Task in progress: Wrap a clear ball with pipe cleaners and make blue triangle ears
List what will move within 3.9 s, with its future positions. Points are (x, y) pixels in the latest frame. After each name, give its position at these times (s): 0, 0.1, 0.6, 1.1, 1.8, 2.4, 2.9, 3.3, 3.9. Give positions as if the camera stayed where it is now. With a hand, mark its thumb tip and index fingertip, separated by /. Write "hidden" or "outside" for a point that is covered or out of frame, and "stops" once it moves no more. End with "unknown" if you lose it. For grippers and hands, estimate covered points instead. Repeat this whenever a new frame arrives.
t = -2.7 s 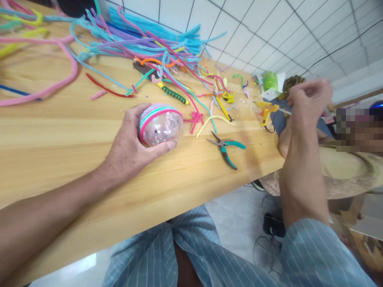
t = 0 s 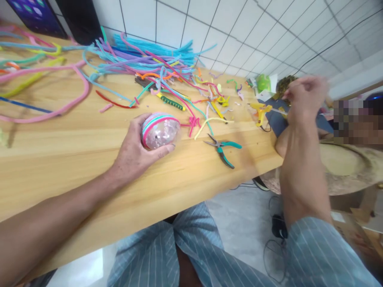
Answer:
left hand: (173, 148)/(152, 115) (172, 147)/(152, 116) (171, 146)/(152, 115) (153, 132)/(133, 90) (235, 115)/(232, 120) (294, 60)/(281, 90) (291, 66)/(275, 101) (215, 201)/(214, 197) (206, 197)/(208, 197)

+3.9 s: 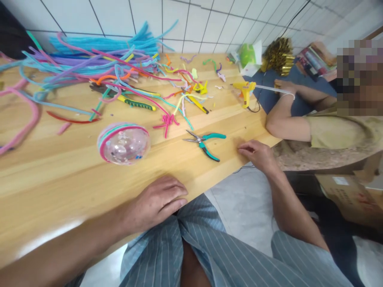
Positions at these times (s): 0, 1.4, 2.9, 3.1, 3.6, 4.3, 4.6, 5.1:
right hand: (240, 148)/(239, 150) (238, 133)/(236, 133) (233, 142)/(234, 144) (232, 140)/(234, 142) (232, 115)/(235, 114) (219, 116)/(221, 117) (218, 120)/(216, 119) (220, 118)/(216, 119)

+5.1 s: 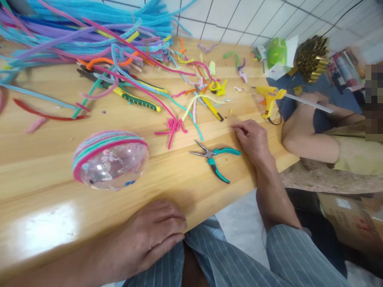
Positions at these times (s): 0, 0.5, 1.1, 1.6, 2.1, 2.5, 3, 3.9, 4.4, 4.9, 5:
left hand: (181, 235)/(189, 235) (182, 231)/(190, 231) (182, 227)/(193, 227) (183, 229)/(191, 230) (181, 231)/(190, 232) (181, 231)/(189, 233) (182, 231)/(190, 233) (182, 230)/(189, 232) (182, 232)/(186, 234) stops
right hand: (236, 128)/(230, 128) (236, 132)/(234, 129) (241, 126)/(240, 127) (235, 128)/(236, 130) (236, 130)/(237, 132) (236, 126)/(236, 127) (234, 129)/(235, 130) (236, 129)/(237, 131) (209, 117)/(208, 116) (218, 110)/(216, 107) (231, 109)/(230, 107)

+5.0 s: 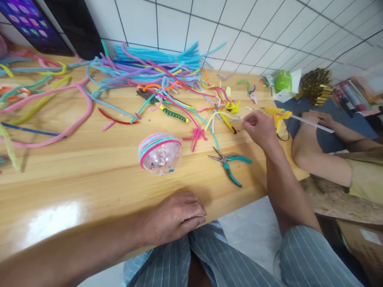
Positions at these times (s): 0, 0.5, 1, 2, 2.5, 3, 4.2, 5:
clear ball wrapped with pipe cleaners: (160, 154) (160, 154) (160, 154) (160, 154) (160, 154) (160, 154) (157, 153) (150, 156)
left hand: (206, 220)/(204, 222) (205, 219)/(205, 222) (210, 219)/(205, 218) (218, 228)/(222, 213) (279, 229)/(265, 234) outside/(231, 259) (165, 168)/(139, 132) (165, 170)/(141, 137)
right hand: (243, 124)/(243, 122) (264, 127)/(259, 124) (258, 130)/(257, 125) (255, 175)/(249, 164) unknown

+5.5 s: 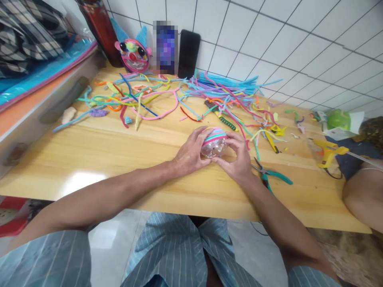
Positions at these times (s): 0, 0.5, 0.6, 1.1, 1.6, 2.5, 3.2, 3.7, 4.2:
clear ball wrapped with pipe cleaners: (214, 143) (215, 145) (216, 145) (212, 145) (211, 147) (218, 146) (210, 138) (212, 135) (215, 137)
left hand: (213, 159)/(214, 129) (218, 164)/(216, 130) (218, 164)/(217, 130) (212, 148)/(214, 133) (213, 158)/(210, 129) (211, 164)/(212, 127) (212, 149)/(205, 124) (212, 150)/(207, 124) (213, 154)/(212, 124)
right hand: (211, 158)/(223, 140) (215, 161)/(224, 141) (216, 159)/(224, 139) (211, 159)/(221, 139) (206, 164)/(222, 134) (211, 167)/(236, 128) (220, 148)/(220, 132) (221, 145)/(219, 134) (228, 144)/(225, 127)

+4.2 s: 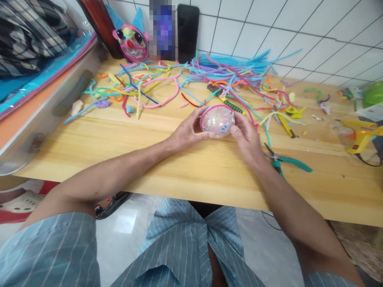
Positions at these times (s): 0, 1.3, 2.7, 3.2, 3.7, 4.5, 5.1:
right hand: (232, 126)/(229, 110) (231, 126)/(232, 111) (224, 128)/(227, 112) (233, 126)/(242, 107) (227, 131)/(235, 113) (229, 129)/(234, 114) (254, 125)/(247, 126)

